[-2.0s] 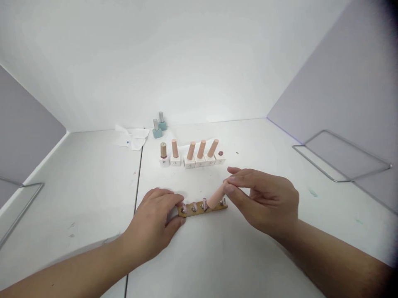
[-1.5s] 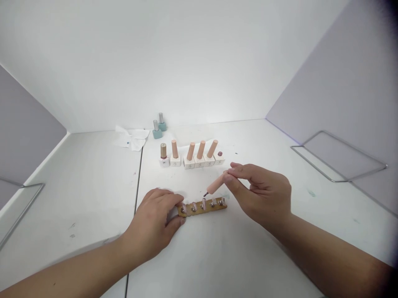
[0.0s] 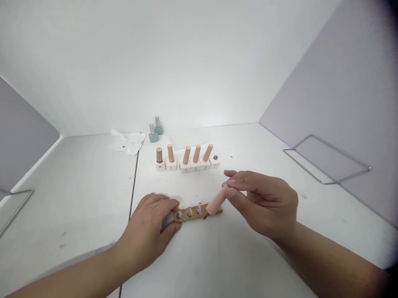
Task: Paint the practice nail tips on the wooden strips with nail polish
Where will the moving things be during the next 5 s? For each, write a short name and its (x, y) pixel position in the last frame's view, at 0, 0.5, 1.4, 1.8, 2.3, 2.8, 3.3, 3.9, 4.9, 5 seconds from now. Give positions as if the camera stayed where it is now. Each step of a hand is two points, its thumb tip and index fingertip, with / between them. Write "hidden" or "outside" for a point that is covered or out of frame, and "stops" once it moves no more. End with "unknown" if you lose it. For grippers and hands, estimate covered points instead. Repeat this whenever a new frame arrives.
peach nail polish brush cap: (216, 201) (243, 153) (227, 145) (224, 147) (220, 150) (218, 153) (218, 152) (226, 147) (222, 183) (222, 184)
right hand: (229, 191)/(230, 190) (260, 144)/(257, 149) (237, 137)/(235, 140) (234, 138)/(232, 142) (229, 141)/(227, 146) (225, 144)/(223, 150) (226, 145)/(223, 150) (237, 137)/(234, 143) (227, 169)/(231, 174) (227, 169)/(230, 175)

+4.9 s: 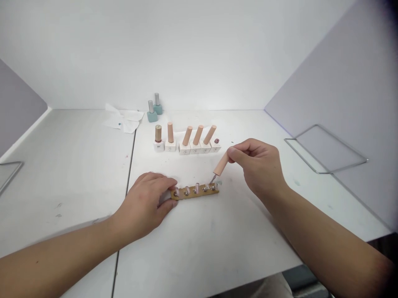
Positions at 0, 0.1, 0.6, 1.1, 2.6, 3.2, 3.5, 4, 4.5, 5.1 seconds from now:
right hand: (228, 150)/(232, 156) (228, 151)/(230, 157) (223, 154)/(227, 159) (226, 152)/(229, 158) (223, 154)/(225, 159) (223, 156)/(225, 160) (224, 154)/(226, 159) (224, 155)/(226, 160) (222, 154)/(223, 158) (225, 155)/(227, 159)

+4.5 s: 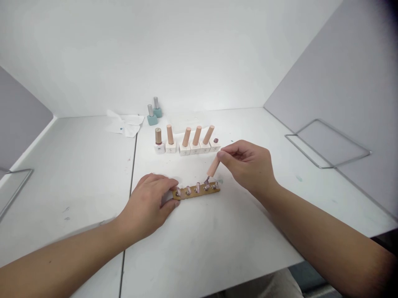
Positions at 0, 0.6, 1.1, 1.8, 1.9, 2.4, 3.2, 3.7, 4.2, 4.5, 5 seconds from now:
peach nail polish brush cap: (214, 166) (218, 169) (220, 167) (218, 163) (219, 164) (222, 164) (215, 166) (215, 162) (216, 166) (215, 163) (216, 169)

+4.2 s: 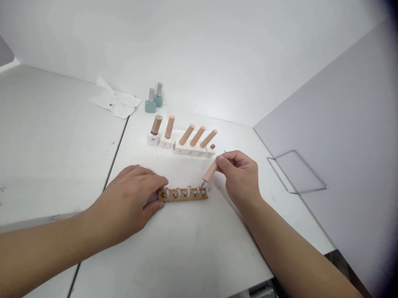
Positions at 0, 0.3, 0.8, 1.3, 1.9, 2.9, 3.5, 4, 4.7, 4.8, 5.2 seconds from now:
right hand: (218, 157)/(219, 161) (218, 156)/(219, 160) (220, 160)/(222, 163) (227, 158)/(229, 159) (215, 163)/(217, 165) (221, 162)/(223, 162) (224, 162)/(225, 163) (220, 159)/(222, 160) (221, 162)/(223, 163) (221, 160)/(222, 163) (227, 160)/(228, 162)

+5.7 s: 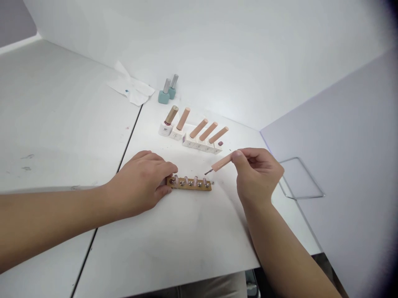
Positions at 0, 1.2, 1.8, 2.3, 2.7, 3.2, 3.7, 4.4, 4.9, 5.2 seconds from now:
peach nail polish brush cap: (222, 162) (218, 166) (221, 168) (219, 170) (218, 164) (222, 168) (220, 173) (220, 167) (219, 166) (220, 171)
right hand: (236, 152)/(236, 155) (232, 155)/(232, 158) (235, 157)/(235, 161) (231, 158)/(232, 161) (231, 154)/(232, 156) (236, 157)/(237, 161) (232, 162)/(233, 165) (232, 156)/(233, 159) (233, 157)/(234, 160) (234, 161)/(234, 164)

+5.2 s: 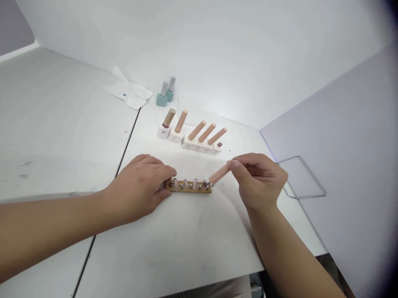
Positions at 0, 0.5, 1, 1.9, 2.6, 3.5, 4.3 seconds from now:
peach nail polish brush cap: (220, 174) (220, 169) (220, 169) (221, 165) (221, 171) (230, 169) (238, 136)
right hand: (233, 163)/(233, 166) (233, 158)/(234, 161) (233, 160)/(234, 162) (235, 155)/(235, 157) (233, 160)/(234, 162) (244, 157)/(246, 159) (253, 131)/(251, 133)

